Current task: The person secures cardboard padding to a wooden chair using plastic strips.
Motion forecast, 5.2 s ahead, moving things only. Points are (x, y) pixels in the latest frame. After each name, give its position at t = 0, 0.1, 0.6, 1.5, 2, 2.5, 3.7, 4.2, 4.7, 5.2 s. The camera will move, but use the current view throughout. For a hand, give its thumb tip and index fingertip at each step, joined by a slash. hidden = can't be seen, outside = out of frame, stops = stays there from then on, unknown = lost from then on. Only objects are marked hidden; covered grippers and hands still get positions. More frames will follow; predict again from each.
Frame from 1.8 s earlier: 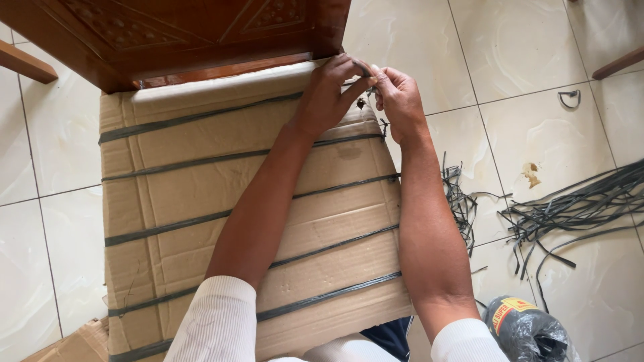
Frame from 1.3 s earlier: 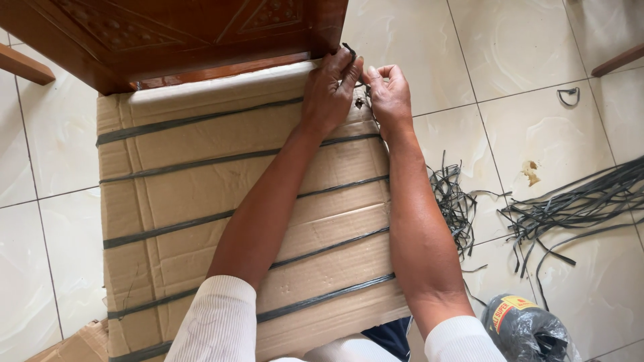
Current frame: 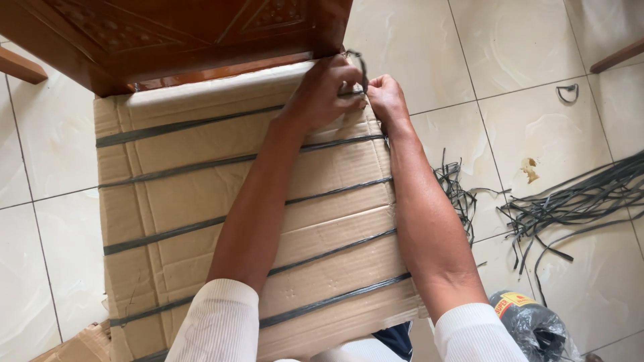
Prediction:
left hand: (366, 95)/(359, 81) (364, 100)/(360, 89) (371, 89)/(361, 85) (369, 87)/(359, 82) (374, 86)/(367, 75) (371, 86)/(368, 88) (364, 86)/(360, 82) (361, 79)/(360, 76) (368, 86)/(367, 81) (364, 86)/(359, 82)
right hand: (359, 88)/(368, 87) (361, 91)/(369, 87) (373, 78)/(382, 75) (374, 84)/(374, 88) (379, 90)/(379, 88) (375, 88)/(380, 83) (369, 88)/(367, 83) (373, 79)/(370, 94) (376, 76)/(378, 90) (375, 93)/(374, 91)

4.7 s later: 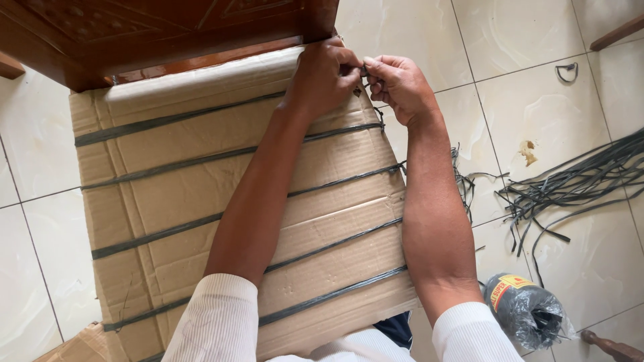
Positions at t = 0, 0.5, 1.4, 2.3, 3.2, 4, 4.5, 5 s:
right hand: (367, 59)/(369, 73) (367, 77)/(366, 75) (361, 79)/(360, 82) (358, 95)/(349, 90) (356, 88)/(348, 84) (354, 100)/(345, 95) (353, 101)/(343, 94) (354, 106)/(344, 96)

